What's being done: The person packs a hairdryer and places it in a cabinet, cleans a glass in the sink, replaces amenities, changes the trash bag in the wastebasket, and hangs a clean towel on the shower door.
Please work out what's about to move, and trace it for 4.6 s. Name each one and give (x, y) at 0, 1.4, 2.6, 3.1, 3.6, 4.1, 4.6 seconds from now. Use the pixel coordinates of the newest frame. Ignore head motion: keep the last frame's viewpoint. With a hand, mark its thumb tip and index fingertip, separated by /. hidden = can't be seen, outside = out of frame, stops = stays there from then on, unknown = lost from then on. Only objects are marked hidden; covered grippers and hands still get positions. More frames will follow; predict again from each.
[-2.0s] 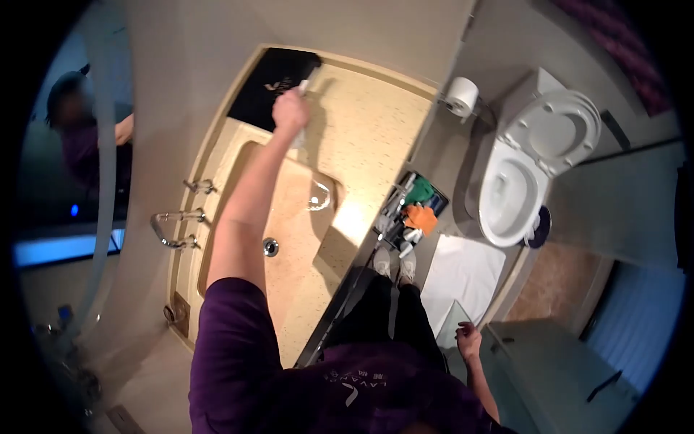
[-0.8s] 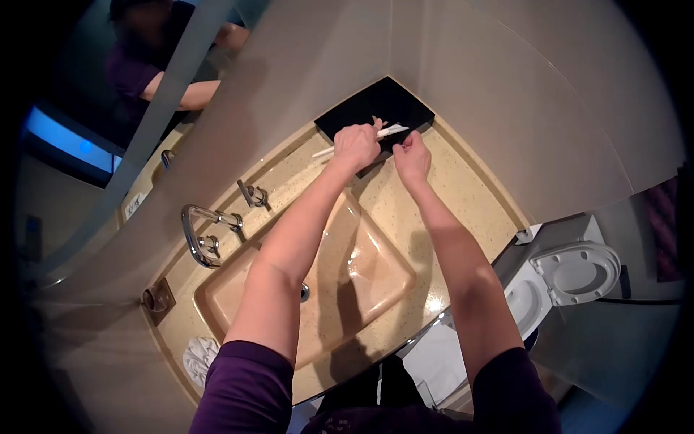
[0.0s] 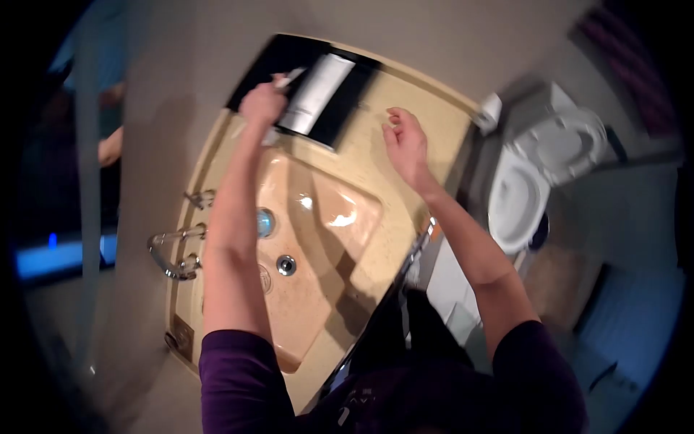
white amenity packet: (288, 79) (544, 278) (540, 222) (540, 222) (537, 252) (506, 263) (514, 263)
wastebasket outer shell with metal rim: (539, 232) (539, 232) (539, 232) (539, 232) (541, 245) (510, 265) (517, 266)
black inner wastebasket bucket: hidden (530, 208) (530, 208) (530, 208) (527, 239) (496, 265) (506, 268)
purple trash bag with rubbish: (543, 219) (543, 219) (543, 219) (543, 219) (539, 244) (507, 267) (513, 270)
left hand: (278, 91)/(272, 95) (549, 298)/(544, 294) (550, 226)/(548, 226) (536, 222)/(528, 226) (525, 249)/(524, 249) (499, 246)/(497, 245) (504, 248)/(506, 245)
right hand: (386, 130)/(392, 117) (527, 352)/(532, 349) (522, 318)/(526, 313) (509, 311)/(512, 307) (508, 303)/(510, 300) (507, 280)/(511, 278) (512, 282)/(512, 283)

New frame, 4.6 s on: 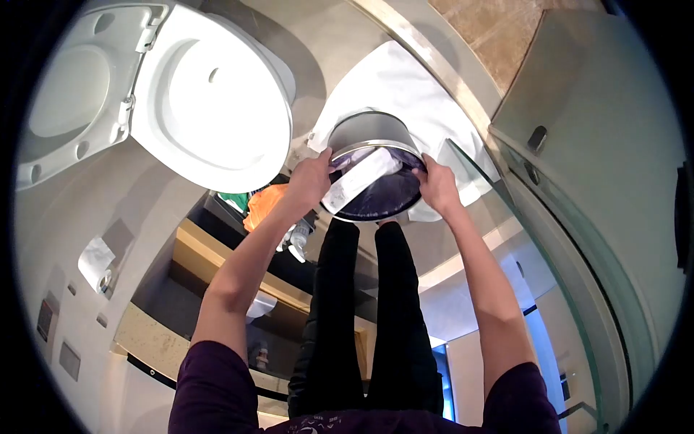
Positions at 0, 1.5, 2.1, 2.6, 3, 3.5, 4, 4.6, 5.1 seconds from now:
wastebasket outer shell with metal rim: (372, 168) (408, 288) (392, 72) (386, 69) (386, 69) (386, 69) (386, 69) (386, 69) hidden
black inner wastebasket bucket: (372, 179) (365, 136) (365, 136) (365, 136) (365, 136) (365, 136) (365, 136) (365, 136) hidden
purple trash bag with rubbish: (374, 183) (268, 239) (369, 165) (366, 169) (358, 201) (326, 330) (418, 431) (506, 383) (488, 409)
left hand: (326, 171)/(327, 154) (288, 318)/(290, 245) (348, 164)/(349, 153) (334, 169)/(345, 184) (359, 199)/(376, 213) (351, 339)/(374, 334) (437, 403)/(429, 408) (491, 374)/(499, 362) (503, 409)/(499, 408)
right hand: (416, 169)/(423, 164) (509, 297)/(515, 279) (427, 109)/(425, 111) (393, 151)/(408, 151) (373, 245)/(364, 239) (405, 397)/(392, 394) outside (497, 410)/(497, 409) (499, 404)/(500, 401)

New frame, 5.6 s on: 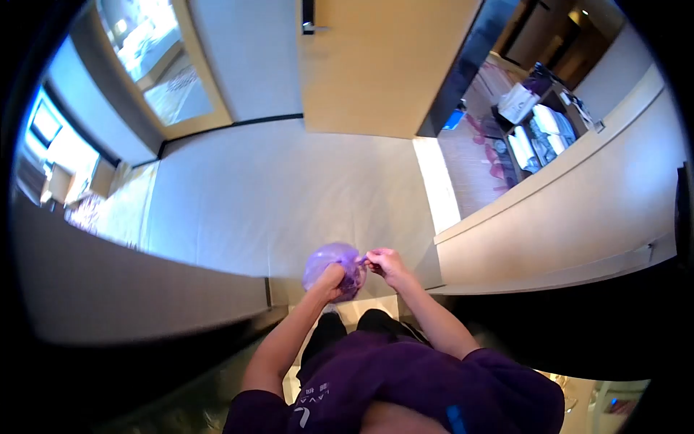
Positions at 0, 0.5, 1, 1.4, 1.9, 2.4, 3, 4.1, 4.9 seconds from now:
purple trash bag with rubbish: (334, 270) (370, 168) (451, 125) (476, 108) (497, 94) (517, 99) (529, 66) hidden hidden
left hand: (354, 265)/(358, 268) (383, 193)/(386, 194) (445, 139)/(440, 136) (479, 107)/(478, 111) (487, 96)/(495, 94) (514, 101)/(516, 100) (527, 67)/(525, 63) (582, 100)/(583, 101) (604, 127)/(607, 124)
right hand: (365, 254)/(364, 255) (393, 193)/(391, 190) (448, 132)/(448, 136) (478, 120)/(479, 119) (494, 98)/(496, 95) (518, 102)/(517, 99) (528, 94)/(528, 92) (538, 120)/(536, 123) (553, 141)/(554, 144)

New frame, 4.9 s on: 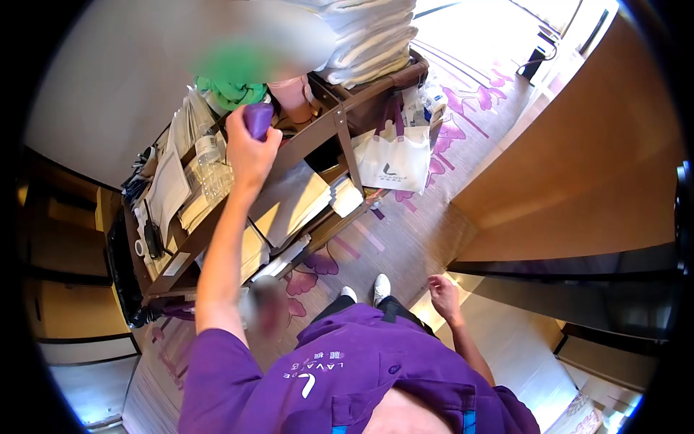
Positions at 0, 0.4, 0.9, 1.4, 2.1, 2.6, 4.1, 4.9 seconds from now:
roll of purple trash bags: (258, 119) (328, 237) (324, 248) (340, 252) (338, 252) (328, 241) (319, 245) hidden
empty purple trash bag: hidden hidden hidden hidden (379, 251) (420, 260) (459, 317) (422, 344)
left hand: (272, 126)/(247, 108) (338, 221)/(339, 216) (318, 222)/(346, 239) (340, 225)/(358, 239) (348, 253)/(353, 238) (334, 244)/(338, 231) (327, 238)/(328, 228) (361, 198)/(362, 179)
right hand: (432, 286)/(430, 279) (333, 260)/(337, 230) (346, 249)/(328, 230) (361, 263)/(345, 229) (398, 244)/(399, 242) (519, 268)/(511, 243) (550, 335)/(554, 324) (450, 326)/(451, 326)

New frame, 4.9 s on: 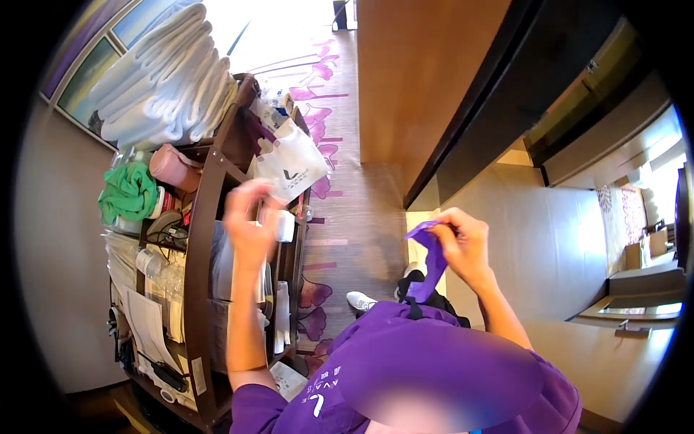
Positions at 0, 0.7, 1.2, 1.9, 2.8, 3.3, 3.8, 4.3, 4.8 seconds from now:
empty purple trash bag: (430, 258) (571, 230) (600, 243) (604, 190) (593, 126) (595, 109) (578, 87) (543, 55) (536, 41)
left hand: (280, 201)/(268, 188) (565, 241)/(570, 220) (580, 243)/(584, 243) (574, 163)/(573, 164) (593, 115)/(590, 119) (593, 107)/(589, 107) (571, 80)/(571, 81) (545, 29)/(545, 31) (532, 34)/(532, 36)
right hand: (435, 225)/(435, 224) (581, 218)/(581, 213) (618, 240)/(619, 236) (635, 215)/(633, 215) (595, 127)/(595, 124) (597, 106)/(595, 104) (578, 84)/(576, 81) (553, 84)/(553, 85) (538, 42)/(536, 44)

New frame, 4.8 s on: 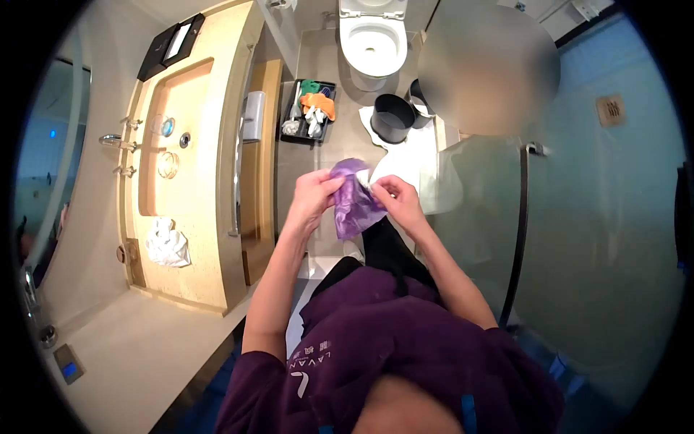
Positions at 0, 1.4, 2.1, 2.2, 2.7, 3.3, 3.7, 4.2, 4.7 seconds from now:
empty purple trash bag: (354, 199) (405, 23) (399, 63) (401, 61) (418, 57) (404, 84) (396, 101) (393, 102) (398, 98)
left hand: (343, 177)/(348, 176) (364, 4)/outside (362, 38)/(368, 40) (372, 34)/(379, 35) (387, 35)/(406, 37) (395, 104)/(392, 106) (397, 111)/(396, 113) (388, 113)/(389, 115) (398, 76)/(396, 88)
right hand: (373, 190)/(374, 187) (447, 55)/(443, 49) (436, 101)/(439, 100) (435, 100)/(438, 98) (438, 86)/(450, 78) (433, 87)/(447, 85) (416, 106)/(428, 106) (413, 114)/(421, 110) (406, 116)/(413, 117)

